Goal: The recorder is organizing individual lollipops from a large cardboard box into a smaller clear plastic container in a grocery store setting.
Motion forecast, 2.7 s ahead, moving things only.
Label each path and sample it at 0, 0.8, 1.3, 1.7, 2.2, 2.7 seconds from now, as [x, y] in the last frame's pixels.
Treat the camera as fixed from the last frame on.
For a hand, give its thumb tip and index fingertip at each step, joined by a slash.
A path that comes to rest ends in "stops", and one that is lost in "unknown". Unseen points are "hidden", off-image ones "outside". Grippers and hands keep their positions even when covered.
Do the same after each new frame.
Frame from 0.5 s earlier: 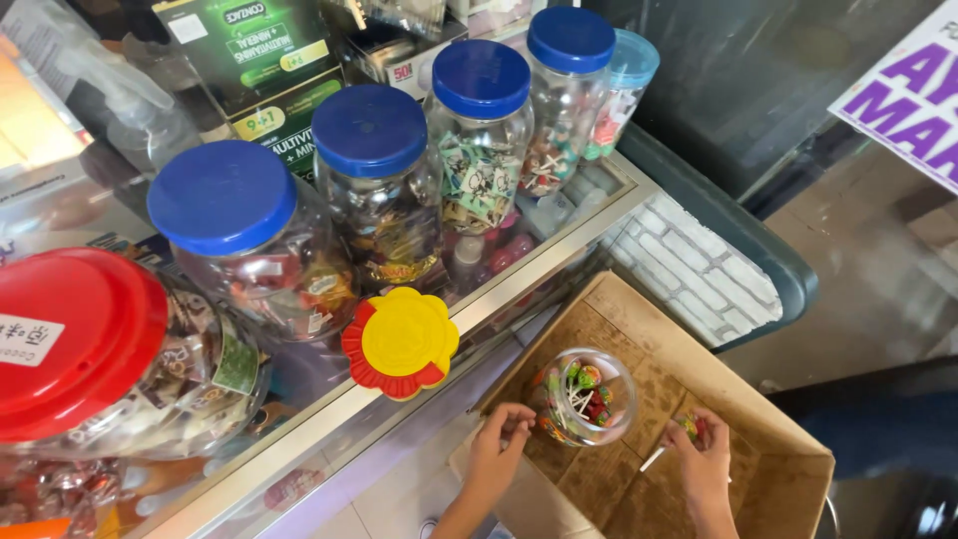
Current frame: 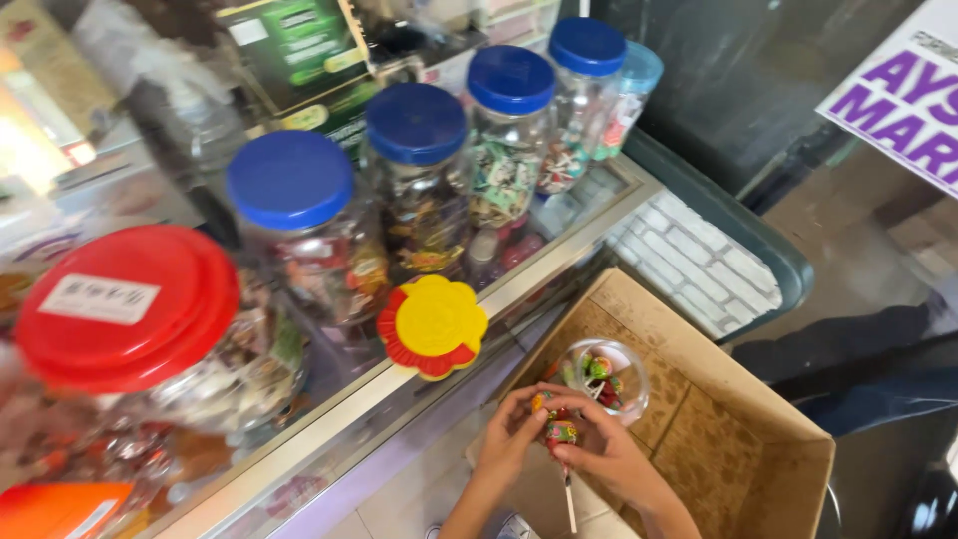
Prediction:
red-wrapped lollipop with white stick: [561, 442] [476, 405] [500, 388] [616, 373] [646, 379] hidden
red, green and orange wrapped lollipop: [539, 406] [426, 438] [440, 421] [516, 423] [586, 345] [570, 376]
left hand: [543, 412]/[543, 390] [396, 409]/[433, 397] [431, 415]/[446, 388] [520, 415]/[531, 404] [594, 361]/[587, 342] [588, 385]/[577, 369]
right hand: [558, 448]/[551, 404] [489, 401]/[473, 367] [509, 390]/[493, 364] [618, 379]/[625, 349] [639, 388]/[659, 365] [609, 390]/[609, 373]

